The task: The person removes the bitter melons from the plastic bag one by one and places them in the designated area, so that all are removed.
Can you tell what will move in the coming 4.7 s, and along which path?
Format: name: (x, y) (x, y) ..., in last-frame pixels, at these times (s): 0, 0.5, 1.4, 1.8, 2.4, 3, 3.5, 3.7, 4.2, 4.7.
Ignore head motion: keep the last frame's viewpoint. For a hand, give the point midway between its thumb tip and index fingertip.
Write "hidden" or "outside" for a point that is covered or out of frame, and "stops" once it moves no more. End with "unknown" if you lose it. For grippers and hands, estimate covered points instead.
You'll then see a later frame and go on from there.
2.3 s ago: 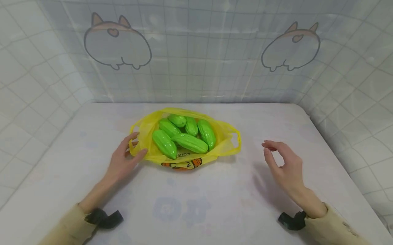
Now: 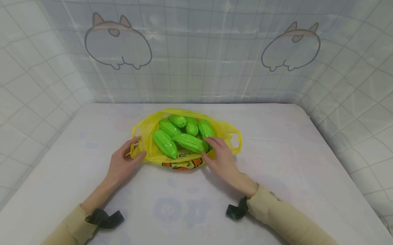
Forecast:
green bitter melon: (191, 143) (191, 143) (190, 143) (192, 142) (197, 140) (208, 142) (218, 141) (224, 141) (237, 140) (242, 140)
right hand: (197, 147) (194, 145) (192, 147) (192, 147) (197, 146) (209, 149) (221, 150) (226, 150) (239, 149) (244, 148)

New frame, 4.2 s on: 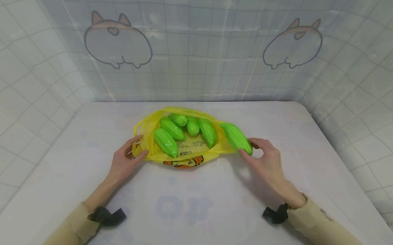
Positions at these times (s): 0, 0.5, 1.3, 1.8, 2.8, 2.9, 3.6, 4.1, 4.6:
green bitter melon: (237, 138) (242, 138) (252, 135) (255, 134) (257, 136) (257, 136) (257, 137) (256, 137) (253, 138)
right hand: (239, 147) (244, 147) (253, 142) (256, 140) stops

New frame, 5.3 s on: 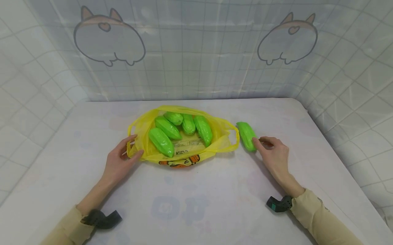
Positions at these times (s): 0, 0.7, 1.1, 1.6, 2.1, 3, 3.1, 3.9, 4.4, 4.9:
right hand: (253, 140) (253, 140) (254, 137) (248, 133) (229, 131) (205, 132) (205, 131) (203, 133) (202, 134) (201, 135)

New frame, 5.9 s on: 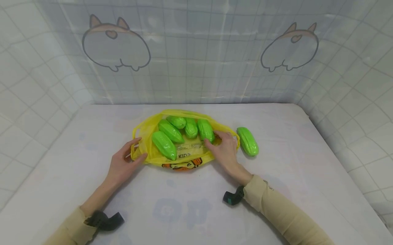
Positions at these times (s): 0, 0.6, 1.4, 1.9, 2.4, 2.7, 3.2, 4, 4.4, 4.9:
green bitter melon: (206, 131) (208, 131) (211, 132) (214, 134) (219, 136) (224, 138) (236, 136) (257, 135) (265, 137) (268, 136)
yellow plastic bag: (184, 141) (184, 141) (184, 141) (184, 141) (184, 141) (183, 140) (185, 141) (183, 145) (181, 152) (181, 152)
left hand: (137, 147) (137, 147) (137, 147) (137, 147) (137, 147) (137, 147) (139, 152) (136, 157) (131, 161) (129, 160)
right hand: (203, 136) (206, 137) (211, 138) (213, 141) (220, 143) (225, 145) (239, 146) (259, 142) (268, 144) (270, 143)

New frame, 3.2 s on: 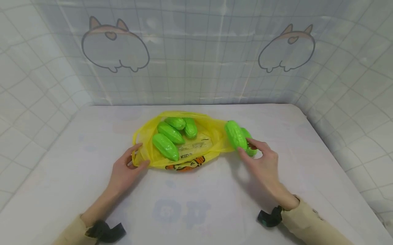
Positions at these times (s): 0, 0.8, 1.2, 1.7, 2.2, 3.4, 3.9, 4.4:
green bitter melon: (236, 136) (256, 134) (265, 136) (267, 136) (267, 137) (261, 140) stops
yellow plastic bag: (185, 142) (183, 146) (180, 152) stops
left hand: (138, 153) (135, 158) (130, 162) stops
right hand: (239, 145) (259, 142) (267, 143) (269, 143) (268, 144) (263, 146) stops

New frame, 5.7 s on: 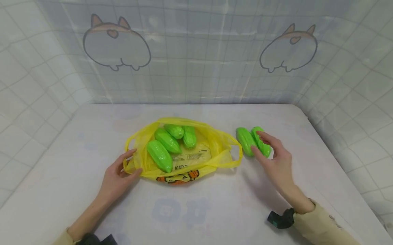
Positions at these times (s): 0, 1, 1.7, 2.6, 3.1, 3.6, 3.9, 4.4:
right hand: (251, 141) (199, 145) (187, 142) (184, 140) (184, 139) (184, 139) (183, 141) (187, 141)

